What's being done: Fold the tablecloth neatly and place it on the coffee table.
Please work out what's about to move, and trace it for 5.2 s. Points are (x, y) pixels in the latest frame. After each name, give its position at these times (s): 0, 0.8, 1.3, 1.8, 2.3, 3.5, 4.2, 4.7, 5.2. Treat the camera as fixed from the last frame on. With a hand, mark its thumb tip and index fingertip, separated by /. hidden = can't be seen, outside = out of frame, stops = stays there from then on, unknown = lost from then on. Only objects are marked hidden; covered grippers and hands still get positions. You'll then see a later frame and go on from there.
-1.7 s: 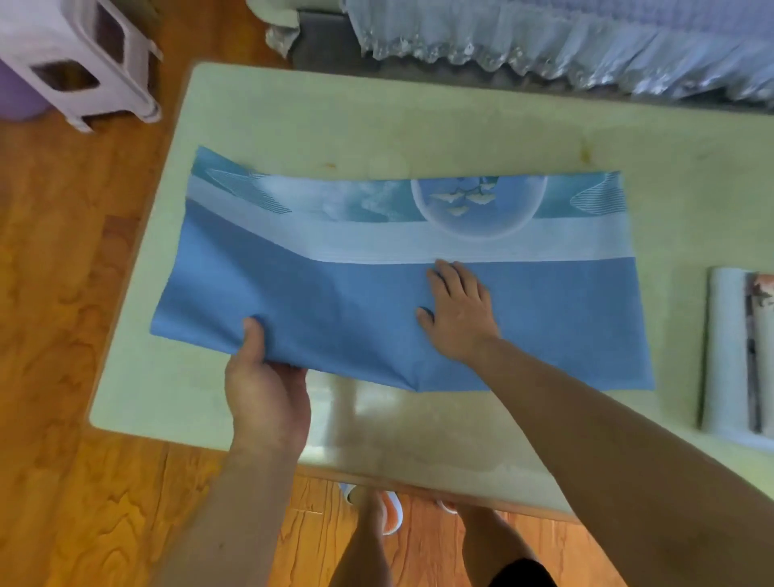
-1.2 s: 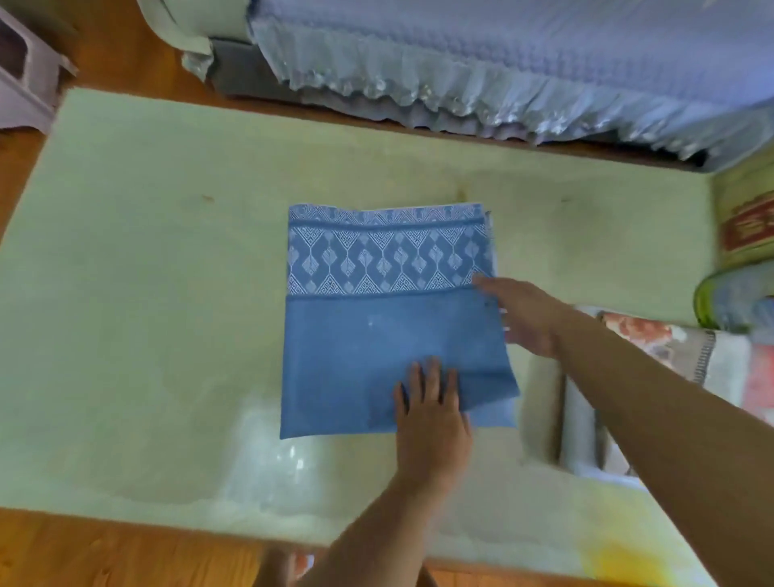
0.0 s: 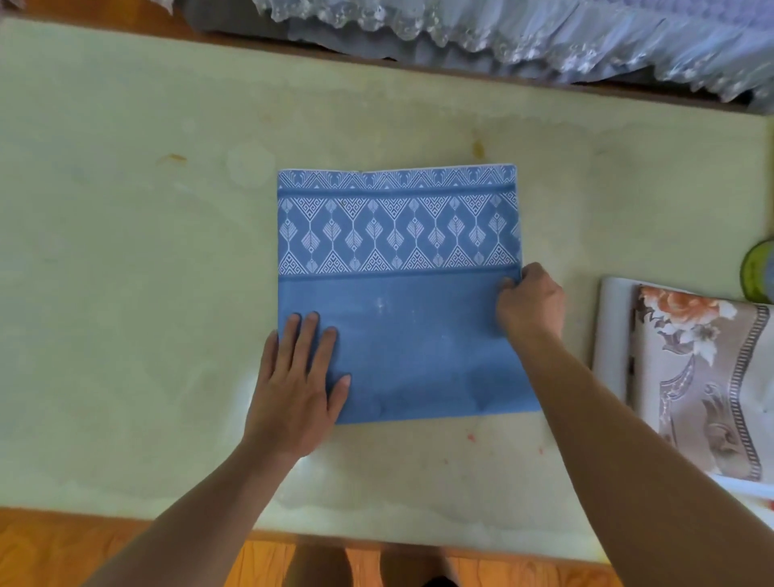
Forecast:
blue patterned tablecloth: (403, 294) (390, 288) (392, 289) (390, 288) (397, 289) (221, 301) (119, 291) (399, 295) (402, 300)
left hand: (341, 374)/(322, 332) (342, 374)/(325, 328) (342, 379)/(325, 333) (353, 357)/(322, 334) (364, 361)/(324, 330) outside outside (515, 293)/(497, 240) (339, 293)/(324, 256)
right hand: (517, 281)/(519, 285) (251, 201)/(277, 159) (347, 187)/(361, 163) (518, 291)/(535, 283) (526, 387)/(541, 403) (291, 237)/(300, 194) (290, 179)/(299, 144) (484, 219)/(485, 229) (510, 241)/(511, 250)

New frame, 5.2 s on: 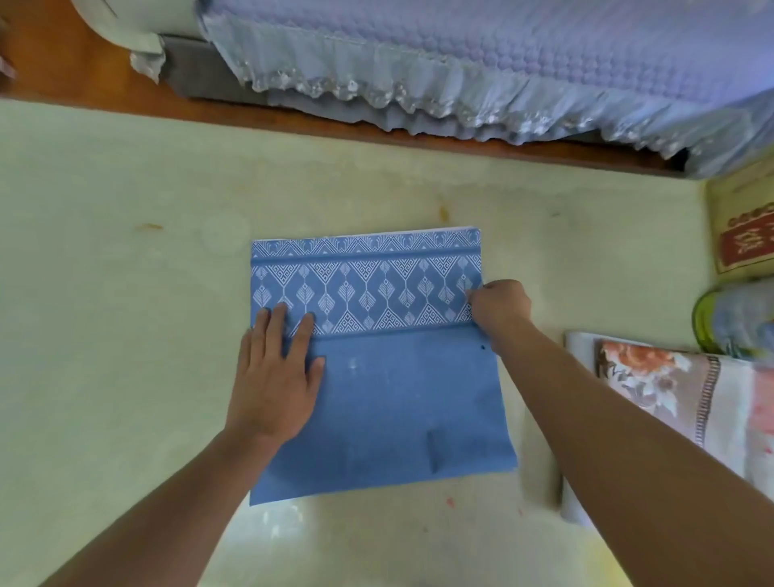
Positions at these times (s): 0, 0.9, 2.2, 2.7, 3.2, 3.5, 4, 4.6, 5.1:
blue patterned tablecloth: (375, 361) (372, 361) (369, 351) (372, 355) (306, 398) (310, 390) (298, 378) (301, 389) (304, 329)
left hand: (312, 356)/(298, 318) (323, 296)/(308, 251) (313, 432)/(315, 389) (270, 429)/(263, 429) (201, 485)/(217, 466) (143, 467)/(151, 427) (153, 473)/(198, 419) (152, 445)/(195, 411) (172, 329)/(172, 368)
right hand: (477, 299)/(478, 308) (366, 279)/(379, 243) (431, 387)/(445, 346) (451, 385)/(468, 345) (361, 542)/(366, 454) (394, 507)/(379, 462) (417, 459)/(396, 451) (453, 440)/(411, 394) (416, 339)/(427, 366)

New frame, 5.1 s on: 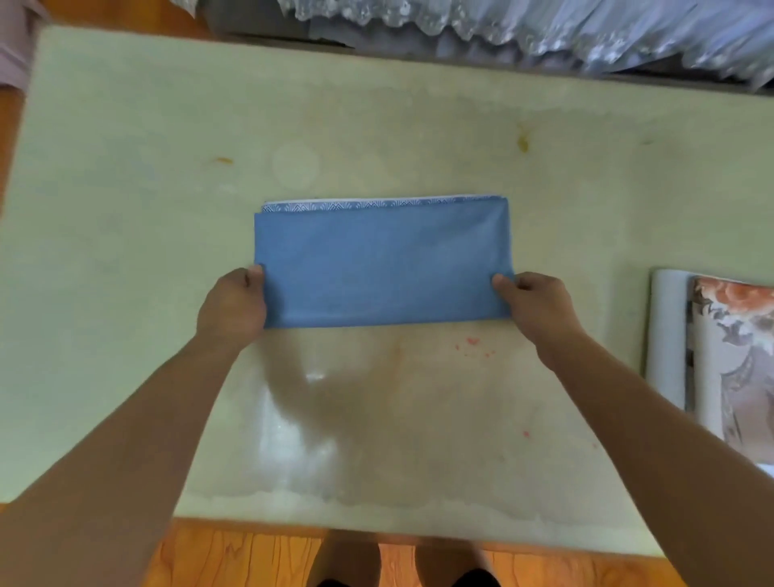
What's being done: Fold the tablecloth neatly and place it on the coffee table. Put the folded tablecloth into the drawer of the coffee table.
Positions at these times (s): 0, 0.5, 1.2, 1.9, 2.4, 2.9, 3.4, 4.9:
blue patterned tablecloth: (383, 263) (381, 258) (383, 259) (380, 261) (374, 253) (309, 359) (328, 408) (318, 424)
left hand: (255, 262)/(256, 299) (257, 249)/(256, 268) (359, 260)/(345, 217) (327, 257)/(305, 223) (299, 219)/(309, 232) (86, 310)/(193, 288) (215, 353)/(192, 332) outside/(215, 550)
right hand: (497, 274)/(508, 302) (498, 266)/(500, 292) (403, 252)/(414, 219) (436, 241)/(457, 199) (466, 233)/(502, 199) (477, 300)/(443, 303) (464, 351)/(465, 348) (320, 552)/(338, 509)

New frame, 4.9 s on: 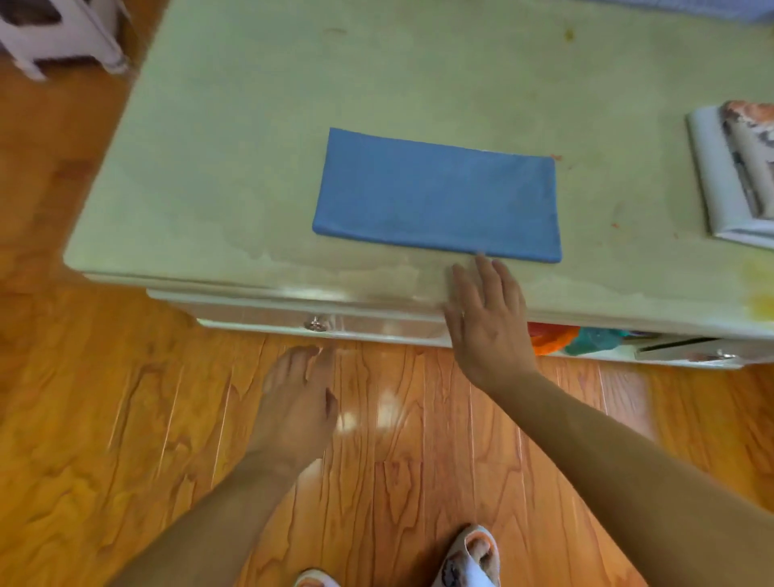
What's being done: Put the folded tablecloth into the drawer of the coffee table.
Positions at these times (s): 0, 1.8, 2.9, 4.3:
folded white cloth: (723, 182) (723, 182) (723, 182) (457, 192)
folded brown floral cloth: (753, 157) (753, 157) (753, 157) (499, 138)
left hand: (325, 397)/(327, 348) (328, 430)/(323, 431) (569, 241)/(554, 216) (429, 236)/(454, 211)
right hand: (454, 301)/(463, 272) (436, 312)/(443, 289) (712, 236)/(749, 204) (612, 243)/(585, 228)

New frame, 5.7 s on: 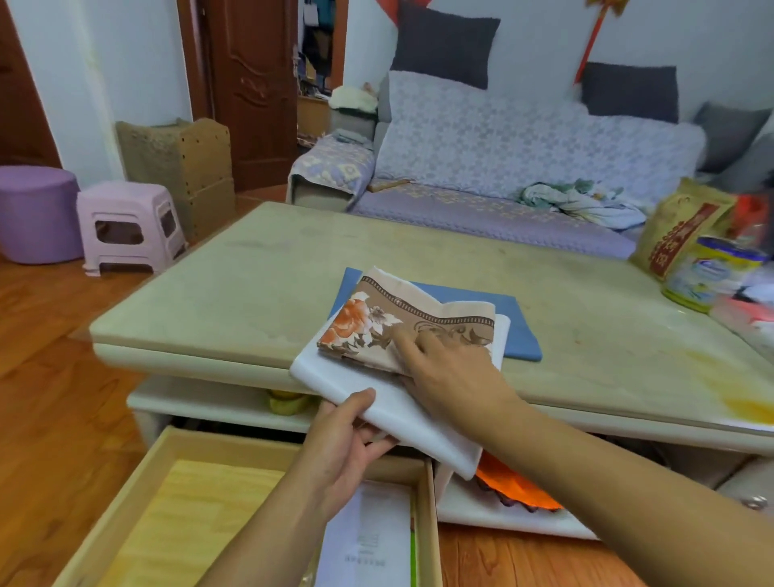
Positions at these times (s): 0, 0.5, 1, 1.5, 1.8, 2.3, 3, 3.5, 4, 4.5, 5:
folded white cloth: (397, 393) (403, 367) (353, 385) (243, 403) (249, 507) (265, 521) (256, 535) (256, 569) (268, 560) (263, 554) (266, 561)
folded brown floral cloth: (409, 327) (498, 205) (503, 321) (490, 319) stops
left hand: (378, 396)/(369, 371) (378, 389)/(375, 375) (310, 386)/(315, 365) (85, 435)/(132, 409) (195, 479)/(189, 495) (211, 486)/(200, 497) (186, 507)/(207, 470) (222, 561)/(234, 547) (225, 574)/(241, 550) outside/(247, 494) outside/(240, 509)
right hand: (415, 377)/(402, 337) (554, 274)/(539, 235) (509, 344)/(511, 326) (319, 431)/(315, 397) (311, 510)/(302, 479) (319, 487)/(322, 466) (320, 506)/(313, 496) (354, 526)/(302, 515) (307, 576)/(316, 558) (309, 552)/(321, 546) (304, 576)/(320, 553)

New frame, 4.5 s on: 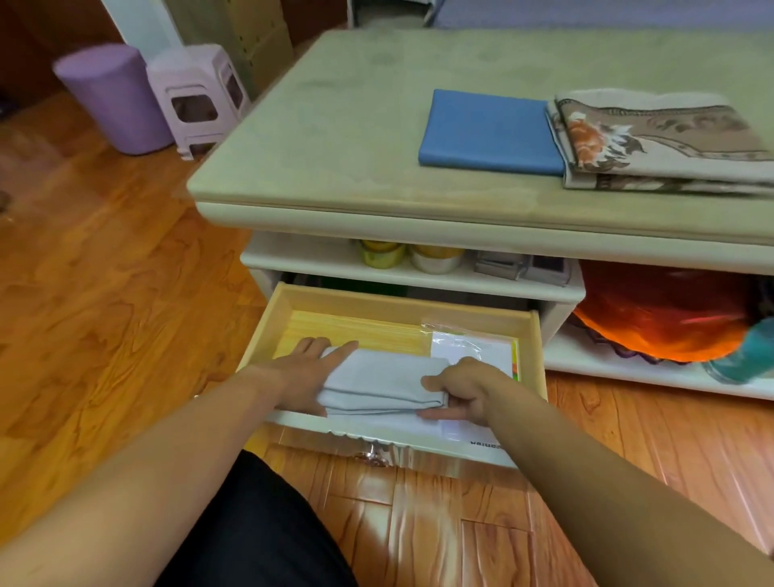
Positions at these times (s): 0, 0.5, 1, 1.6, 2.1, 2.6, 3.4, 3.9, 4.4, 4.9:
blue patterned tablecloth: (493, 133) (493, 133) (493, 133) (493, 133) (493, 133) (493, 133) (493, 133) (493, 133) (538, 138) (543, 141)
folded white cloth: (377, 384) (380, 388) (373, 389) (376, 384) (367, 387) (368, 407) (300, 371) stops
folded brown floral cloth: (659, 140) (659, 140) (656, 145) (620, 140) (350, 203) (378, 349) (383, 367) stops
left hand: (326, 413)/(356, 337) (339, 413)/(352, 349) (388, 403)/(395, 370) (367, 384)/(390, 344) (404, 406)/(380, 375) (400, 407)/(373, 397) (376, 411)/(359, 397) (373, 381)/(342, 361) (379, 383)/(355, 336) (377, 384)/(357, 335)
right hand: (418, 384)/(427, 381) (415, 401)/(426, 386) (579, 189)/(580, 166) (741, 123)/(728, 112) (433, 182)/(403, 172) (425, 375)/(409, 356) (396, 402)/(394, 353) (411, 367)/(405, 342) (666, 149)/(691, 142) (665, 149)/(700, 145)

